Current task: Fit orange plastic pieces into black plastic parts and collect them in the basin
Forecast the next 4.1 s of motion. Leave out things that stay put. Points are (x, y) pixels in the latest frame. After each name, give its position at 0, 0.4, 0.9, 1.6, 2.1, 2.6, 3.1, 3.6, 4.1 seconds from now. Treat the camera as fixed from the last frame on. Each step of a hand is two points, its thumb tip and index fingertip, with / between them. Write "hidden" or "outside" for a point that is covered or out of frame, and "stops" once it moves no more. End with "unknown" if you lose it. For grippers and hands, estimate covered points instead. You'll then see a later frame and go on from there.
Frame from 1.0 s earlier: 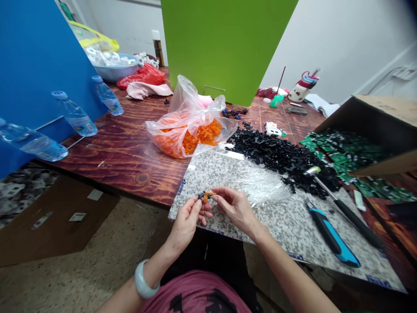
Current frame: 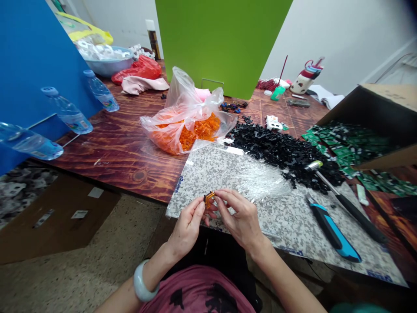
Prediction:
black plastic part: (207, 197) (208, 200) (207, 201) (208, 209) (209, 213) (221, 220) (283, 274) hidden hidden
orange plastic piece: (210, 199) (210, 201) (209, 203) (209, 213) (210, 215) (222, 221) (279, 275) hidden hidden
left hand: (207, 203)/(216, 201) (207, 206)/(217, 206) (208, 208)/(212, 218) (206, 216)/(210, 226) (206, 219)/(211, 230) (213, 226)/(221, 227) (242, 262)/(250, 249) (222, 244)/(229, 240) (202, 235)/(211, 231)
right hand: (219, 200)/(213, 195) (220, 202)/(211, 198) (217, 207)/(210, 204) (214, 214)/(208, 210) (214, 217)/(209, 215) (221, 226)/(218, 220) (291, 278)/(285, 276) (368, 246)/(357, 238) (295, 180)/(288, 172)

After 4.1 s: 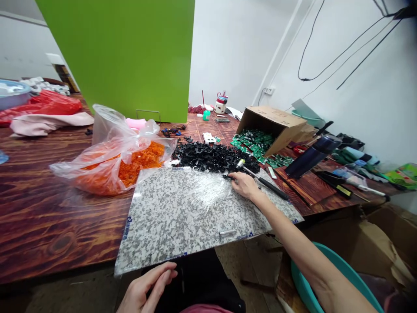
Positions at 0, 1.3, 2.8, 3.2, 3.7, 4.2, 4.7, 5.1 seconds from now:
black plastic part: hidden (178, 240) (167, 225) (167, 228) (166, 230) (165, 231) (163, 229) (166, 236)
left hand: (167, 276)/(177, 265) (176, 233)/(182, 243) (164, 231)/(171, 221) (164, 234)/(172, 225) (165, 235)/(173, 227) (164, 235)/(172, 229) (159, 234)/(169, 229) (163, 240)/(170, 249)
right hand: (234, 181)/(228, 176) (181, 232)/(166, 228) (173, 237)/(170, 239) (172, 240)/(168, 243) (170, 244)/(165, 248) (167, 246)/(161, 249) (166, 247)/(161, 243) (171, 243)/(167, 238)

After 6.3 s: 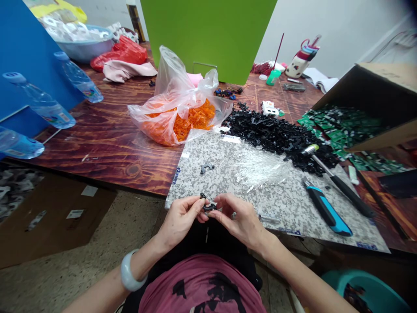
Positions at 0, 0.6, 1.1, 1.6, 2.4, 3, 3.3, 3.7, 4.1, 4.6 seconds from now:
black plastic part: (208, 204) (206, 205) (205, 197) (205, 186) (202, 192) (194, 175) (194, 173) (203, 182) (214, 191) (214, 194)
orange plastic piece: hidden hidden hidden hidden hidden hidden (207, 116) (217, 171) (215, 200) (215, 197)
left hand: (206, 201)/(211, 209) (205, 205)/(206, 218) (201, 191)/(205, 199) (203, 192)/(211, 195) (200, 198)/(203, 211) (190, 179)/(197, 185) (190, 175)/(198, 181) (202, 186)/(207, 192) (210, 196)/(215, 209) (214, 202)/(217, 213)
right hand: (213, 213)/(214, 206) (211, 210)/(215, 215) (208, 207)/(210, 206) (208, 200)/(205, 197) (206, 193)/(207, 200) (201, 120)/(203, 121) (205, 116)/(205, 117) (222, 173)/(221, 170) (224, 197)/(220, 196) (224, 199)/(220, 198)

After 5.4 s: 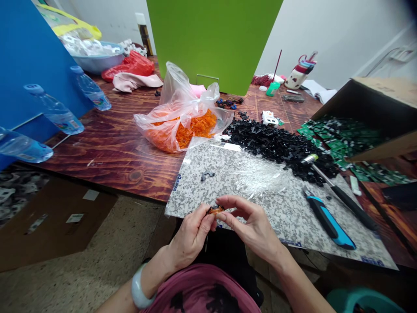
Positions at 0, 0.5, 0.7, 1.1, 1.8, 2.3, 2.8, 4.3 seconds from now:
black plastic part: (214, 209) (216, 215) (216, 216) (222, 218) hidden hidden hidden hidden
black plastic part: (207, 176) (207, 176) (207, 176) (207, 176) (207, 176) (206, 173) (208, 201) (217, 203)
orange plastic piece: (216, 211) (216, 218) (216, 220) (223, 220) hidden hidden hidden hidden
left hand: (211, 215)/(216, 226) (214, 221)/(217, 233) (214, 222)/(218, 232) (217, 224)/(226, 217) (212, 213)/(221, 212) (193, 206)/(203, 205) (207, 200)/(208, 211) (213, 202)/(220, 201)
right hand: (219, 214)/(217, 204) (221, 218)/(217, 219) (221, 219)/(217, 220) (231, 226)/(227, 221) (377, 257)/(372, 251) (210, 174)/(210, 173) (213, 200)/(219, 212) (257, 204)/(255, 206)

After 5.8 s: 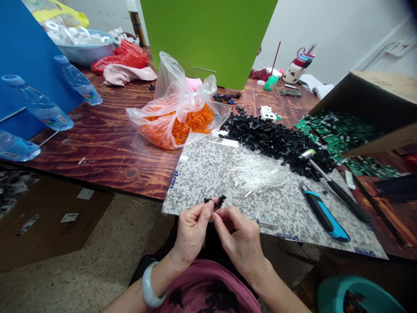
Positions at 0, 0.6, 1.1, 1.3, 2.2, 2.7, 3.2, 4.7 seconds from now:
black plastic part: (216, 202) (216, 203) (214, 208) (216, 211) (214, 210) (212, 212) (213, 201) (198, 185)
left hand: (214, 204)/(221, 203) (212, 206)/(221, 215) (211, 209)/(212, 225) (212, 214)/(211, 230) (212, 208)/(217, 213) (212, 212)/(216, 223) (208, 196)/(213, 202) (193, 186)/(198, 198)
right hand: (217, 216)/(215, 221) (216, 218)/(213, 220) (216, 216)/(219, 212) (219, 218)/(218, 213) (218, 221)/(223, 209) (217, 216)/(219, 221) (219, 210)/(215, 212) (201, 134)/(201, 137)

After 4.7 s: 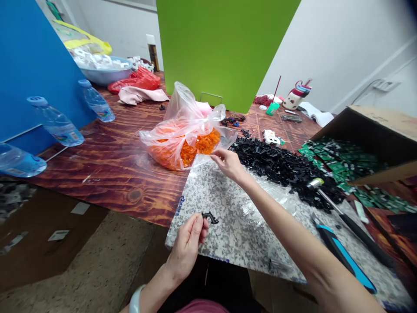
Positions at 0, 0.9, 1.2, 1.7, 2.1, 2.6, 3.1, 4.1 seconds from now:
black plastic part: (210, 217) (209, 214) (215, 223) (221, 225) (221, 226) (224, 231) (230, 250) hidden
orange plastic piece: hidden (217, 213) (220, 225) (222, 227) (222, 228) (224, 234) (230, 255) hidden
left hand: (203, 218)/(208, 230) (204, 219)/(212, 229) (217, 233)/(222, 236) (222, 236)/(227, 237) (220, 236)/(227, 242) (219, 241)/(226, 248) (225, 258)/(230, 266) (253, 292)/(258, 283)
right hand: (211, 158)/(210, 160) (224, 210)/(222, 208) (231, 229)/(229, 226) (234, 233)/(232, 228) (235, 234)/(232, 230) (233, 242)/(232, 232) (237, 258)/(232, 257) outside

